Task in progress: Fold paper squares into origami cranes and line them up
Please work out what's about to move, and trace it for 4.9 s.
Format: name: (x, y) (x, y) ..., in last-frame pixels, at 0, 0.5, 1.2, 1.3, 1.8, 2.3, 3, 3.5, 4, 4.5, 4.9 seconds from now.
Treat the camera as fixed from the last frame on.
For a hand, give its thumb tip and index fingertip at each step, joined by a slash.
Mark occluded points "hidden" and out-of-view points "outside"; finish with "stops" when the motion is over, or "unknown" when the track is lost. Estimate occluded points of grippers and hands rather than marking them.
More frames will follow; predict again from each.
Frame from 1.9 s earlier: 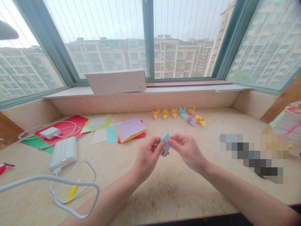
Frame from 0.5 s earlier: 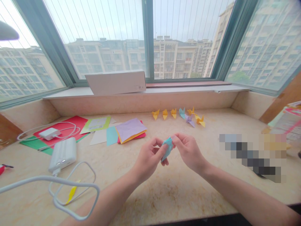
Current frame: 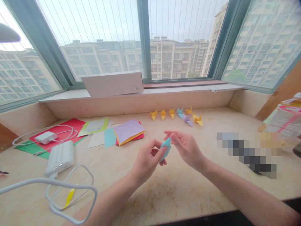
light blue origami crane: (166, 148) (162, 144) (160, 135) (160, 136) (160, 136) (162, 140) (164, 141) (164, 144) (162, 148) (163, 152) (164, 152)
left hand: (167, 147)/(164, 151) (164, 143)/(159, 142) (160, 140)/(161, 142) (161, 140)/(161, 143) (160, 140)/(160, 146) (163, 142)/(161, 146) (166, 146)/(162, 147) (164, 144)/(162, 147) (163, 144)/(163, 147) (164, 145)/(167, 146) (163, 145)/(167, 144)
right hand: (169, 136)/(164, 137) (165, 140)/(164, 140) (161, 145)/(161, 135) (160, 148)/(159, 139) (160, 147)/(159, 137) (164, 141)/(168, 139) (166, 139)/(165, 138) (167, 141)/(166, 142) (166, 144)/(162, 144) stops

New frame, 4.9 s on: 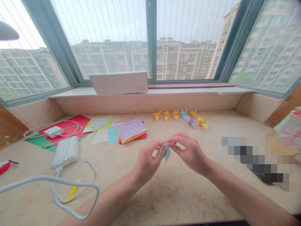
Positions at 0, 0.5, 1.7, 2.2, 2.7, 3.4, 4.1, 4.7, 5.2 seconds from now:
left hand: (166, 146)/(170, 145) (166, 145)/(171, 145) (165, 144)/(168, 148) (165, 145)/(168, 150) (167, 147)/(168, 149) (164, 144)/(164, 146) (163, 144)/(164, 148) (165, 145)/(165, 147) (163, 144)/(163, 145)
right hand: (170, 145)/(167, 145) (169, 145)/(166, 140) (166, 145)/(164, 145) (166, 145)/(164, 147) (167, 143)/(166, 147) (167, 144)/(166, 149) (168, 144)/(169, 151) (168, 144)/(170, 151) (166, 147)/(166, 151)

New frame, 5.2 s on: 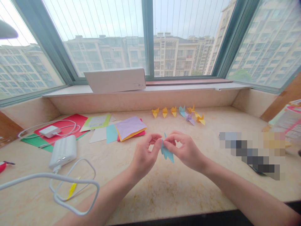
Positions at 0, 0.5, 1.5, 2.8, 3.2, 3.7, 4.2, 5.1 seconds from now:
light blue origami crane: (167, 150) (162, 146) (165, 139) (165, 140) (163, 140) (163, 136) stops
left hand: (161, 140)/(161, 142) (156, 136)/(157, 138) (159, 137)/(158, 138) (162, 138)/(158, 136) (162, 137)/(160, 138) (167, 143)/(172, 140) (162, 137)/(164, 139) (163, 138)/(163, 139)
right hand: (164, 143)/(164, 147) (164, 140)/(162, 135) (169, 134)/(168, 135) (170, 131)/(163, 131) (164, 140)/(161, 134) (166, 136)/(167, 132) (166, 140)/(168, 132) (167, 139)/(164, 138)

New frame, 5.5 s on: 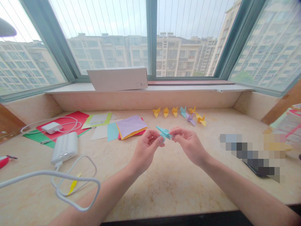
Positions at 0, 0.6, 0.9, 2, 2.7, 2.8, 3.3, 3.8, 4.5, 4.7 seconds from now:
light blue origami crane: (165, 133) (169, 133) (171, 133) (175, 141) (172, 138) (166, 133) (168, 136) (166, 142) (176, 121) (177, 120)
left hand: (165, 137)/(159, 140) (166, 138)/(159, 140) (167, 139)/(160, 141) (173, 149)/(172, 155) (172, 145)/(172, 150) (167, 139)/(168, 144) (164, 138)/(164, 145) (163, 139)/(162, 139) (161, 140)/(161, 146) (162, 142)/(162, 148)
right hand: (172, 136)/(169, 136) (179, 124)/(179, 122) (180, 122)/(180, 119) (176, 127)/(175, 124) (176, 124)/(174, 124) (179, 122)/(178, 122) (170, 132)/(168, 134) (167, 138)/(165, 136) (181, 119)/(180, 120) (178, 118)/(179, 118)

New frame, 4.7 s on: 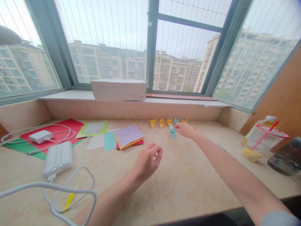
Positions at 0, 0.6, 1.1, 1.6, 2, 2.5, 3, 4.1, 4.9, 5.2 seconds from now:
purple paper square: (128, 135) (128, 135) (128, 135) (128, 135) (128, 135) (131, 132) (130, 132) (150, 137) (160, 144) (161, 143)
left hand: (161, 151)/(161, 157) (162, 153)/(162, 158) (161, 152)/(162, 158) (161, 153)/(162, 157) (158, 149)/(157, 154) (133, 141)/(133, 138) (131, 138)/(131, 142) (151, 141)/(151, 142) (151, 139)/(145, 131) (154, 140)/(154, 141)

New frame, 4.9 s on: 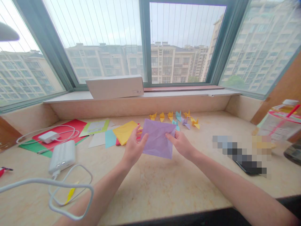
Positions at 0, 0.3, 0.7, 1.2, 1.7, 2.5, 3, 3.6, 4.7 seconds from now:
purple paper square: (158, 139) (158, 138) (160, 140) (159, 141) (160, 141) (151, 136) (151, 133) stops
left hand: (148, 134)/(142, 126) (150, 136)/(151, 136) (148, 138)/(150, 137) (147, 139)/(152, 137) (157, 142)/(154, 137) (154, 137)/(159, 137) (157, 140)/(162, 140) (161, 143)/(163, 139) (159, 141)/(162, 138)
right hand: (165, 134)/(162, 136) (164, 136)/(162, 134) (171, 132)/(171, 133) (166, 135)/(168, 125) (166, 134)/(169, 123) (162, 149)/(155, 147) (163, 139)/(161, 140) (163, 138)/(165, 130) (165, 137)/(161, 138)

